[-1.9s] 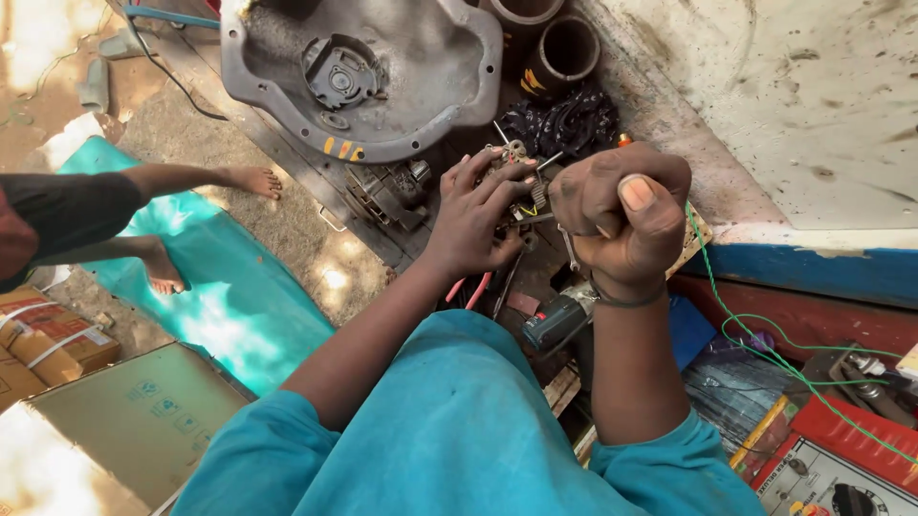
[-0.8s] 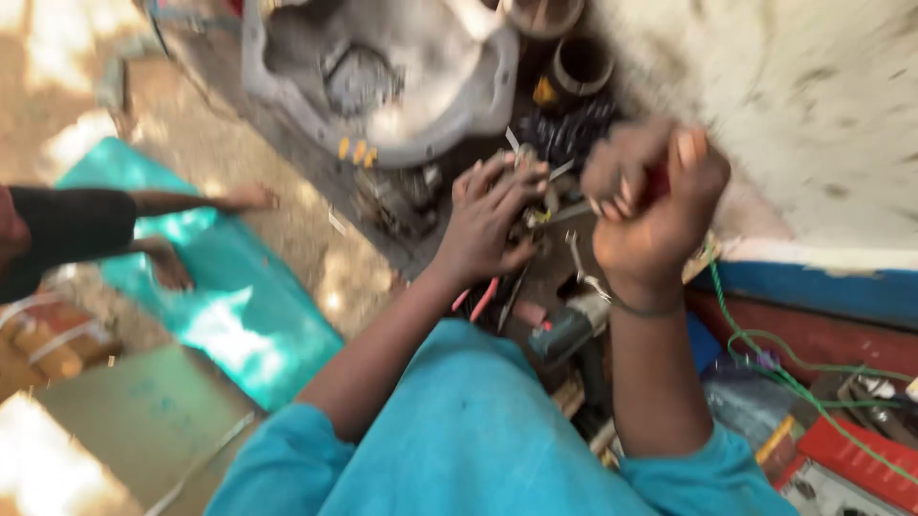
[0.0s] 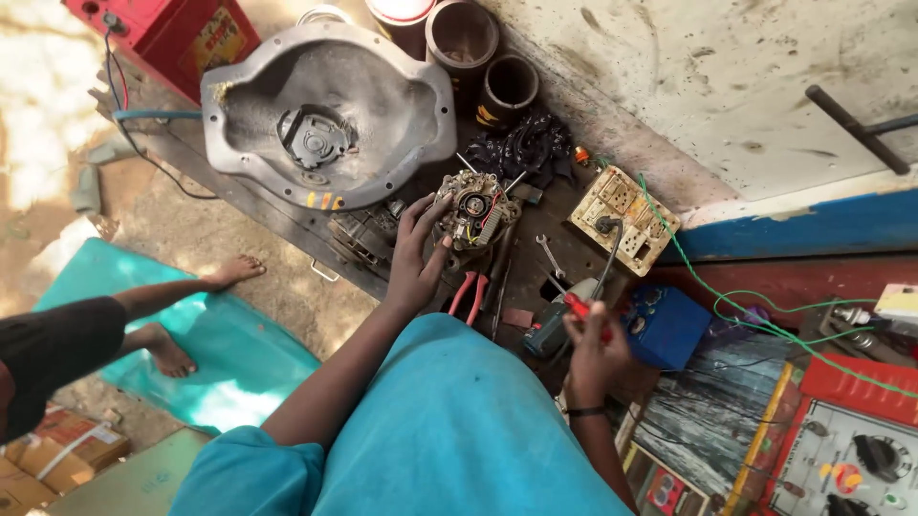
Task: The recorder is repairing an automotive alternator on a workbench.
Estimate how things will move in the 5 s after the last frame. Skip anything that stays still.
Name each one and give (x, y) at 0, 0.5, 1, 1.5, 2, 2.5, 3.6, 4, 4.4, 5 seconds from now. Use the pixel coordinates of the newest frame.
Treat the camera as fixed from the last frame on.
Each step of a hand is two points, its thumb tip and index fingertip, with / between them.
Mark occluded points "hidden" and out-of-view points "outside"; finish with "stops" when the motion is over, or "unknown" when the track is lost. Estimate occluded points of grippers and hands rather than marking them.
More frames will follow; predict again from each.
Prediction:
red-handled screwdriver: (574, 302) (508, 293) stops
open alternator with exposed wiring: (473, 209) (474, 215) (465, 211) (466, 214) (468, 214) (467, 213) (469, 210) (469, 213) (463, 225) (463, 225)
left hand: (447, 242)/(445, 199) (439, 237)/(450, 195) (450, 231)/(433, 185) (447, 234)/(436, 189) (460, 227)/(442, 190) (460, 224)/(438, 188) (475, 201)/(472, 179) (491, 201)/(488, 189) (381, 193)/(381, 186) (311, 156)/(282, 150)
right hand: (596, 309)/(590, 304) (501, 321)/(514, 299) (507, 185)/(504, 189) (503, 196)/(502, 192) (504, 204)/(505, 195) (516, 200)/(515, 190) (506, 207)/(509, 204) (500, 216)/(501, 215) (518, 249)/(519, 251) (500, 309)/(497, 307)

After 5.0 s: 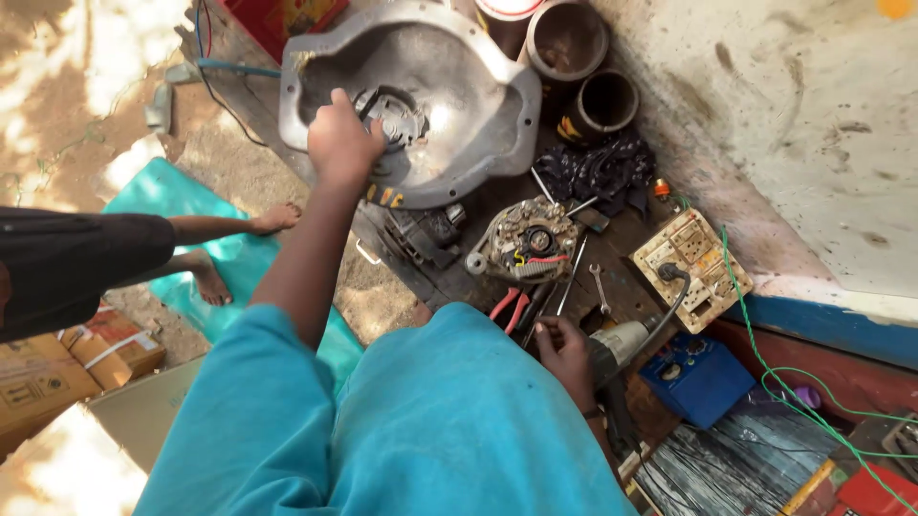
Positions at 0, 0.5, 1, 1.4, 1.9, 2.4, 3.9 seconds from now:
round metal alternator cover: (389, 120) (295, 160) (343, 435) (355, 470) (365, 389) (361, 458) (415, 126)
left hand: (379, 123)/(351, 110) (269, 177)/(246, 181) (334, 445)/(332, 450) (348, 469)/(362, 481) (359, 409)/(360, 408) (391, 463)/(378, 455) (465, 246)/(508, 265)
right hand: (538, 324)/(535, 320) (610, 245)/(610, 236) (437, 165)/(446, 150) (461, 130)/(473, 120) (438, 131)/(439, 127) (432, 135)/(435, 132) (513, 296)/(517, 283)

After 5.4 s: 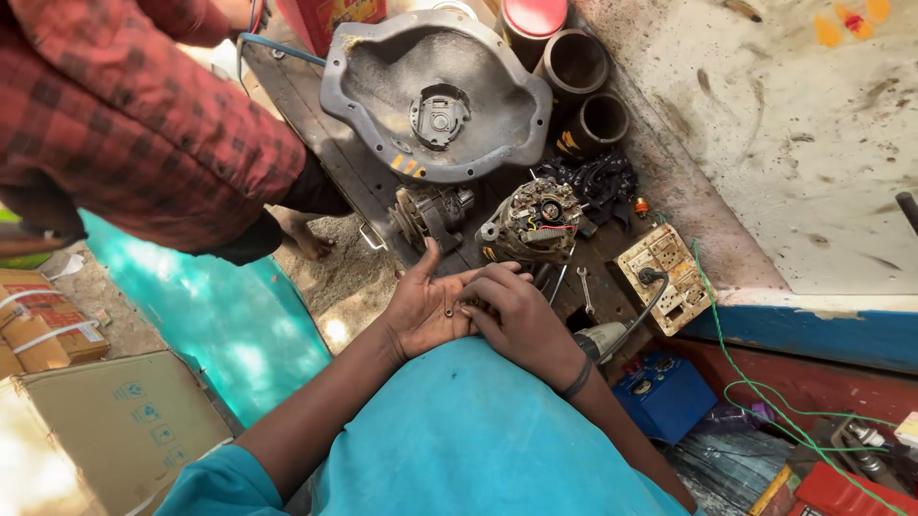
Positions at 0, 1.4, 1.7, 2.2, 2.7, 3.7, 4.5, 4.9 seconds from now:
small dark screw: (449, 311) (446, 306) (438, 311) (430, 310) hidden hidden hidden hidden
left hand: (428, 230)/(515, 270) (445, 237)/(507, 267) (441, 249)/(494, 266) (434, 256)/(475, 264) (421, 265)/(447, 269) (420, 275)/(436, 278) (413, 271)/(429, 270) (413, 271)/(431, 270)
right hand: (469, 312)/(468, 300) (495, 273)/(501, 267) (585, 207)/(594, 203) (582, 210)/(592, 206) (571, 219)/(579, 214) (603, 230)/(605, 220) (580, 214)/(582, 208) (574, 217)/(579, 210)

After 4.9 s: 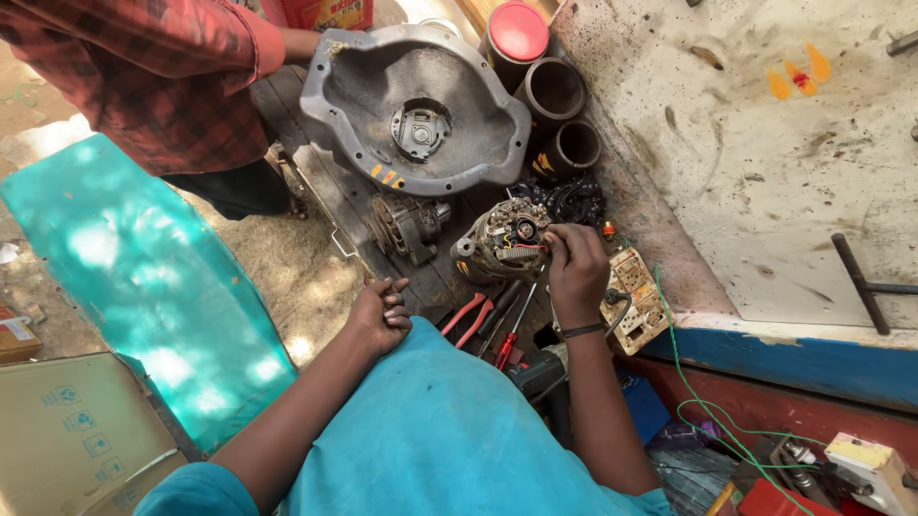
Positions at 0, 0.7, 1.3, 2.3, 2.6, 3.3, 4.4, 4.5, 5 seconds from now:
left hand: (387, 281)/(405, 281) (385, 284)/(400, 284) (381, 285)/(398, 284) (380, 288)/(397, 288) (381, 289)/(397, 289) (381, 291)/(395, 290) (512, 243)/(514, 218) stops
right hand: (549, 233)/(554, 227) (546, 238)/(553, 231) (546, 236)/(551, 228) (535, 233)/(555, 237) (556, 240)/(569, 231) (578, 240)/(578, 229) (533, 229)/(546, 229) (531, 233)/(548, 232) (534, 234)/(551, 242)

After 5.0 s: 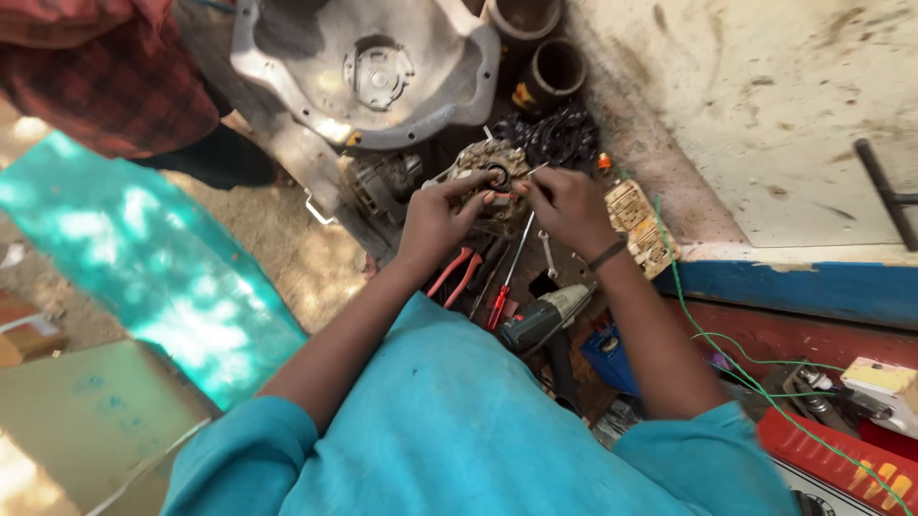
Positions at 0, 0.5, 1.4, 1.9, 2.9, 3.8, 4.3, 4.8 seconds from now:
small open-ended wrench: hidden (543, 262) (535, 269) (547, 250) (578, 248) (536, 182) (521, 173) (523, 178)
left hand: (490, 198)/(492, 171) (510, 196)/(501, 190) (501, 200)/(494, 189) (484, 185)/(490, 177) (480, 183)/(486, 171) (499, 211)/(498, 199) (498, 216)/(491, 206) (498, 216)/(485, 148)
right hand: (517, 186)/(537, 191) (536, 267)/(551, 263) (534, 263)/(538, 271) (551, 253)/(556, 239) (565, 247)/(576, 244) (533, 181)/(542, 161) (514, 178)/(517, 135) (519, 177)/(523, 148)

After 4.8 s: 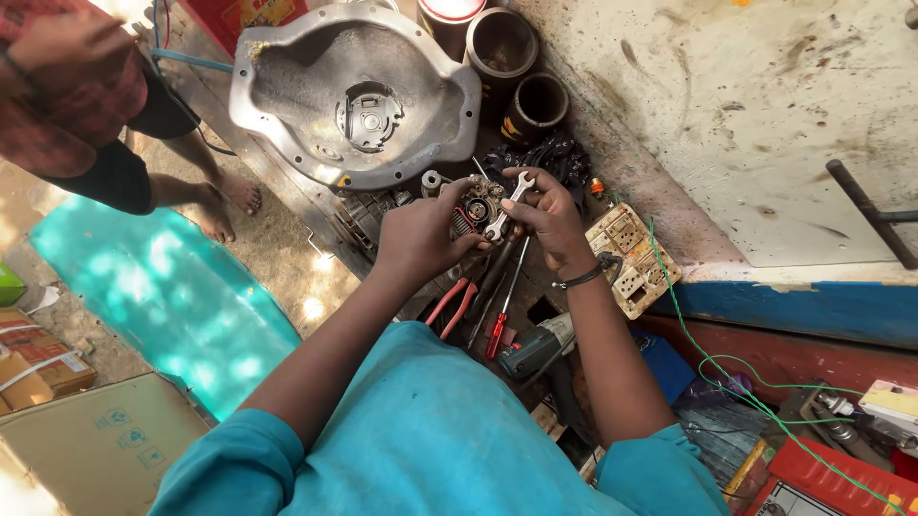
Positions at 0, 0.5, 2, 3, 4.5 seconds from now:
small open-ended wrench: (509, 205) (510, 207) hidden (522, 194) (534, 217)
left hand: (484, 245)/(467, 180) (485, 247)/(459, 181) (471, 220)/(453, 188) (502, 228)/(455, 189) (507, 235)/(462, 190)
right hand: (504, 205)/(507, 175) (502, 209)/(506, 180) (450, 269)/(456, 240) (523, 145)/(523, 150) (523, 228)/(554, 205)

